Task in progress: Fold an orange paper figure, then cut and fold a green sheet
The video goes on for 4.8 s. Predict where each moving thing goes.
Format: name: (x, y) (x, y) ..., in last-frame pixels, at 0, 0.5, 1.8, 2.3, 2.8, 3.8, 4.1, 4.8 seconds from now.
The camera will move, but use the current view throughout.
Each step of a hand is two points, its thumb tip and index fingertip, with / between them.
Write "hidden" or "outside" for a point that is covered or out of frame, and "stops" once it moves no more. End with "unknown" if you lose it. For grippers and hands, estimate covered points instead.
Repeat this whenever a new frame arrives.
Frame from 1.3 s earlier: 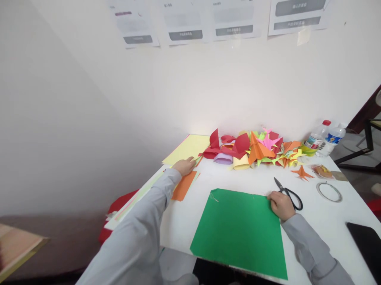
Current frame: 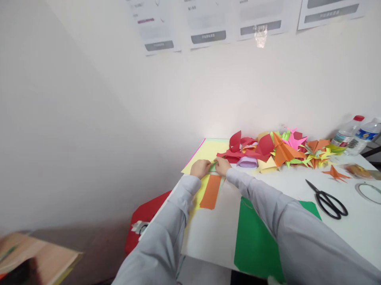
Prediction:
light green paper sheet: (213, 166) (214, 163) (270, 231) (287, 240) (292, 234) (296, 230) (306, 234) (316, 242)
left hand: (211, 165)/(210, 166) (205, 165)/(210, 163) (217, 170)/(221, 167) (233, 172)/(235, 173) (302, 214)/(296, 216) unknown
right hand: (213, 166)/(214, 161) (208, 171)/(210, 166) (317, 258)/(308, 255) (344, 277)/(328, 265) (354, 264)/(337, 252) (351, 257)/(342, 249) (361, 260)/(357, 253) outside/(380, 259)

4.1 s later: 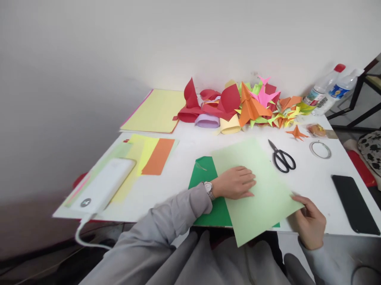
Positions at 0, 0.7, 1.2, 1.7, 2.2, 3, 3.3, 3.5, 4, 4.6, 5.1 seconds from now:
light green paper sheet: (255, 190) (262, 196) (265, 184) (255, 183) (255, 182) (240, 159) (242, 161) (244, 164) (242, 159) (244, 160) (248, 162)
black scissors: (282, 157) (282, 157) (282, 157) (282, 157) (282, 157) (277, 154) (283, 153) (290, 150) (294, 155) stops
left hand: (252, 197)/(254, 186) (239, 234)/(255, 202) (236, 183)/(243, 180) (232, 164)/(237, 153) (222, 152)/(237, 148) (225, 151)/(224, 145) (227, 151)/(225, 146) (229, 152)/(227, 148) (227, 147)/(224, 145) (229, 148)/(227, 149) (232, 164)/(234, 150)
right hand: (293, 205)/(292, 199) (307, 205)/(307, 202) (307, 206)/(308, 204) (287, 189)/(286, 189) (285, 187)/(284, 188) (279, 158)/(276, 157) (286, 158)/(284, 156) (290, 155)/(287, 152) (266, 150)/(268, 152) (267, 149)/(267, 154) (269, 153)/(271, 158)

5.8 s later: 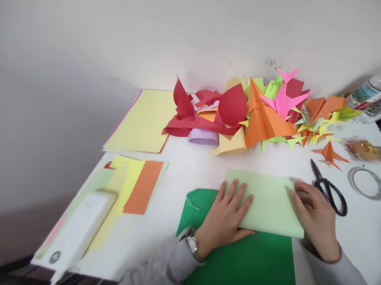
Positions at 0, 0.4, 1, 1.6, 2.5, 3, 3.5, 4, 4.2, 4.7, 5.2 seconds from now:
light green paper sheet: (262, 203) (261, 202) (256, 201) (255, 198) (253, 196) (253, 196) (253, 195) (253, 196) (253, 196) (253, 195) (256, 196)
left hand: (254, 237)/(253, 197) (254, 236)/(254, 197) (252, 234)/(253, 197) (250, 226)/(251, 195) stops
right hand: (293, 192)/(295, 184) (288, 209)/(286, 193) (280, 218)/(282, 192) (283, 216)/(286, 191) (288, 210)/(287, 195) (290, 210)/(288, 196) (289, 210)/(288, 196) (289, 209)/(288, 195) (287, 210)/(288, 195) (287, 210)/(288, 195) (286, 197)/(286, 176)

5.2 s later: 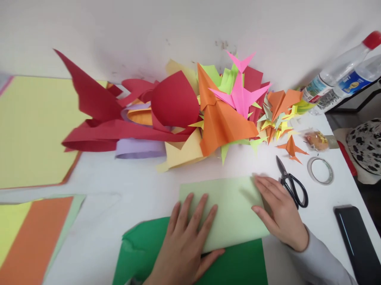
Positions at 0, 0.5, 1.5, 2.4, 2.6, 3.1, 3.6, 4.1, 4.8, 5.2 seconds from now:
left hand: (219, 244)/(218, 207) (224, 258)/(217, 208) (224, 262)/(218, 210) (224, 259)/(218, 215) (223, 260)/(219, 214) (224, 258)/(218, 213) (222, 249)/(222, 216) (223, 250)/(223, 217) (222, 252)/(223, 215) (224, 267)/(222, 215)
right hand: (254, 207)/(253, 183) (255, 202)/(252, 183) (257, 202)/(251, 184) (256, 202)/(251, 185) (257, 202)/(251, 185) (256, 201)/(252, 185) (256, 197)/(251, 184) (256, 196)/(250, 185) (258, 197)/(251, 186) (258, 200)/(251, 187)

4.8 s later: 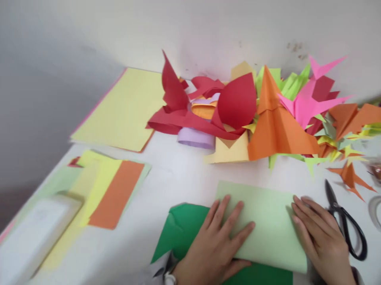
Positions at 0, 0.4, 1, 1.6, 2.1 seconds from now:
left hand: (248, 264)/(254, 224) (249, 281)/(254, 224) (248, 273)/(251, 218) (247, 271)/(250, 220) (240, 263)/(242, 215)

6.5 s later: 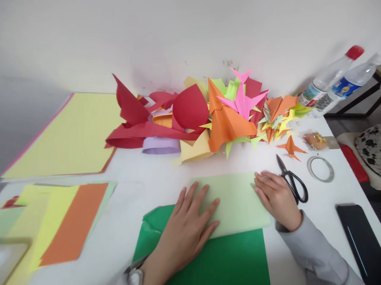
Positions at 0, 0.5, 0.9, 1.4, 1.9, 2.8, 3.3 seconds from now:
left hand: (213, 220)/(219, 202) (218, 207)/(218, 203) (220, 209)/(221, 202) (223, 228)/(232, 199) (221, 239)/(236, 224) (222, 242)/(237, 233) (221, 240)/(236, 231)
right hand: (256, 187)/(253, 181) (254, 190)/(254, 181) (252, 206)/(254, 179) (255, 217)/(255, 178) (255, 218)/(253, 180) (228, 207)/(242, 176) (229, 206)/(243, 176)

